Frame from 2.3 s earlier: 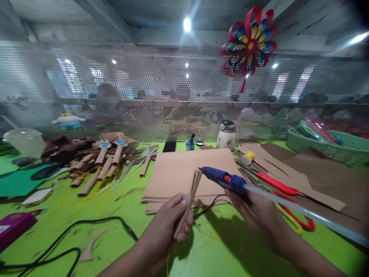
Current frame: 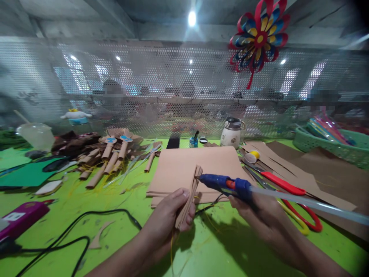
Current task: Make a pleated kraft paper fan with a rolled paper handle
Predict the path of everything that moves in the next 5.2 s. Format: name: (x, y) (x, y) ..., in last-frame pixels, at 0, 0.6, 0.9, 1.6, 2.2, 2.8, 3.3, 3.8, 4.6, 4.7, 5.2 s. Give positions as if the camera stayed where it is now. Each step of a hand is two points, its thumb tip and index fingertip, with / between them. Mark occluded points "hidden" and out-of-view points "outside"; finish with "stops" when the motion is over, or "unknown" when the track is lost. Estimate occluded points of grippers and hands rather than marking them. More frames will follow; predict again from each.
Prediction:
blue hot glue gun: (233, 186) (232, 186) (230, 195) (232, 189) (233, 191) (241, 166) (240, 148) (219, 152) (223, 153) stops
pleated kraft paper: (189, 198) (190, 198) (189, 198) (190, 198) (191, 198) (191, 195) (189, 195) (187, 190) (196, 197) (197, 198) (199, 202)
thin yellow string: (172, 249) (172, 249) (172, 251) (172, 253) (173, 253) (172, 251) (172, 249) (171, 244) (173, 260) (173, 260) (175, 263)
left hand: (191, 192)/(192, 202) (191, 193)/(194, 202) (190, 192)/(196, 200) (191, 194)/(194, 202) (191, 195)/(195, 202) (191, 194)/(195, 200) (191, 192)/(194, 201) (188, 188)/(192, 195) (200, 193)/(198, 203) (203, 195)/(199, 205) (204, 198)/(201, 211)
right hand: (233, 199)/(235, 206) (233, 200)/(236, 206) (233, 211)/(230, 212) (235, 202)/(232, 205) (234, 205)/(231, 207) (236, 174)/(238, 177) (241, 145)/(233, 152) (216, 146)/(219, 146) (197, 184)/(199, 185) (198, 184)/(202, 188) (205, 181)/(209, 196)

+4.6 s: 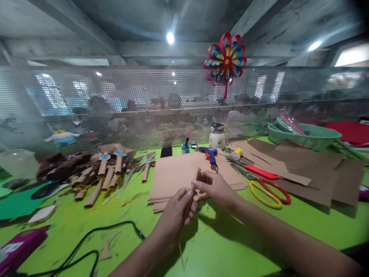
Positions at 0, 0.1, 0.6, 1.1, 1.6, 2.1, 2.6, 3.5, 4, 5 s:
pleated kraft paper: (193, 192) (194, 193) (196, 196) (196, 201) (193, 212) (192, 215) (191, 221) (189, 222) (188, 212) (187, 225)
thin yellow string: (180, 246) (181, 246) (182, 248) (184, 252) (183, 257) (182, 257) (179, 263) (185, 274) (191, 252) (191, 249)
left hand: (195, 188)/(195, 198) (198, 190)/(197, 199) (199, 192)/(198, 204) (202, 196)/(204, 202) (203, 197)/(202, 202) (203, 200)/(202, 203) (203, 195)/(202, 206) (199, 191)/(199, 203) (203, 194)/(201, 197) (200, 196)/(202, 213)
right hand: (192, 181)/(195, 183) (193, 181)/(197, 185) (199, 178)/(203, 190) (201, 181)/(206, 194) (200, 187)/(207, 199) (200, 187)/(206, 201) (199, 189)/(206, 203) (199, 193)/(203, 205) (200, 193)/(199, 197) (199, 194)/(202, 200)

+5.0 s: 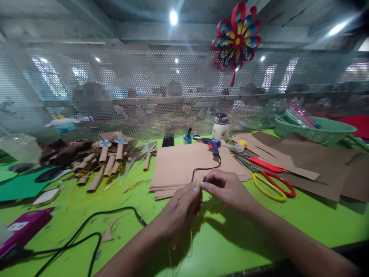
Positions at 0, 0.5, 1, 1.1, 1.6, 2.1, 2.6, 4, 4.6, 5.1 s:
pleated kraft paper: (188, 214) (187, 211) (188, 220) (188, 221) (197, 228) (195, 227) (164, 181) (147, 172) (174, 185) (188, 184)
thin yellow string: (191, 237) (191, 236) (218, 199) (221, 195) (223, 186) (224, 181) (170, 216) (150, 240) (164, 246) (172, 236)
left hand: (202, 186)/(204, 203) (203, 187)/(205, 192) (205, 193)/(212, 198) (204, 190)/(212, 198) (220, 208)/(219, 217) (213, 202)/(215, 210) (155, 160)/(159, 159) (132, 151)/(139, 150) (165, 160)/(171, 160) (184, 167)/(191, 167)
right hand: (201, 184)/(203, 189) (210, 172)/(209, 179) (218, 186)/(218, 193) (226, 176)/(226, 186) (226, 162)/(231, 174) (234, 149)/(236, 157) (200, 182)/(197, 186) unknown

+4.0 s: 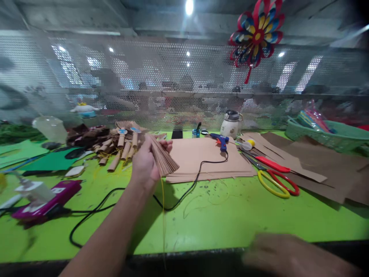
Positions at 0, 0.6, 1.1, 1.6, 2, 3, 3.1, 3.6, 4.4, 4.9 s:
pleated kraft paper: (162, 157) (186, 169) (198, 171) (195, 176) (195, 176) (198, 177) (199, 179) (201, 176) (201, 169) (199, 172)
thin yellow string: (164, 212) (177, 216) (184, 210) (189, 215) (188, 217) (192, 220) (192, 220) (190, 222) (199, 221) (203, 221)
left hand: (150, 137)/(157, 136) (180, 147)/(184, 148) (196, 155)/(201, 156) (200, 162)/(199, 162) (199, 162)/(202, 163) (200, 160)/(208, 164) (204, 161)/(211, 167) (206, 162)/(212, 164) (211, 170)/(208, 163) (199, 162)/(201, 166)

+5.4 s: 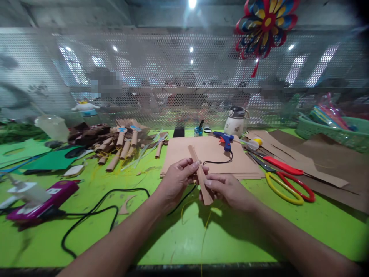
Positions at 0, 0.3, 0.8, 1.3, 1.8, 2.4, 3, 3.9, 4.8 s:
pleated kraft paper: (200, 175) (201, 175) (202, 171) (200, 174) (197, 170) (175, 154) (180, 157) (188, 170) (192, 173)
thin yellow string: (205, 233) (206, 234) (208, 232) (208, 232) (213, 234) (194, 238) (193, 230) (198, 215) (201, 218)
left hand: (201, 164)/(202, 166) (201, 164)/(203, 167) (208, 172)/(209, 166) (203, 166)/(206, 167) (198, 164)/(200, 164) (176, 148)/(178, 147) (181, 152)/(183, 152) (188, 158)/(190, 159) (194, 162)/(195, 164)
right hand: (202, 182)/(198, 189) (201, 184)/(199, 191) (201, 178)/(201, 190) (200, 180)/(198, 190) (200, 186)/(199, 192) (216, 195)/(215, 198) (216, 168)/(219, 174) (199, 146)/(198, 151) (195, 164)/(203, 169)

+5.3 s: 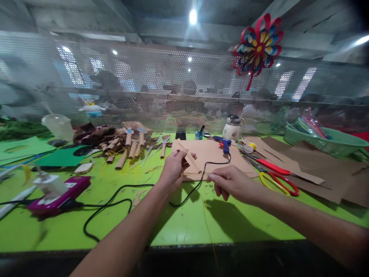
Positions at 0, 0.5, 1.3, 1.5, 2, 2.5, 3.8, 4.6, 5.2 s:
pleated kraft paper: (189, 157) (187, 157) (189, 157) (190, 157) (194, 162) (196, 164) (197, 166) (197, 167) (193, 169)
thin yellow string: (205, 212) (203, 206) (204, 206) (204, 205) (206, 203) (209, 199) (211, 200) (209, 201) (207, 209)
left hand: (188, 152)/(188, 152) (186, 151)/(187, 151) (187, 152)/(188, 152) (187, 152)/(189, 152) (194, 154)/(196, 157) (197, 153)/(198, 156) (194, 154)/(198, 156) (196, 155)/(198, 156) (194, 154)/(195, 156)
right hand: (208, 177)/(211, 190) (212, 171)/(214, 182) (209, 190)/(215, 203) (212, 183)/(208, 186) (192, 167)/(197, 179) (195, 169)/(199, 179) (196, 170)/(196, 178) (196, 170)/(195, 179) (193, 179)/(194, 186)

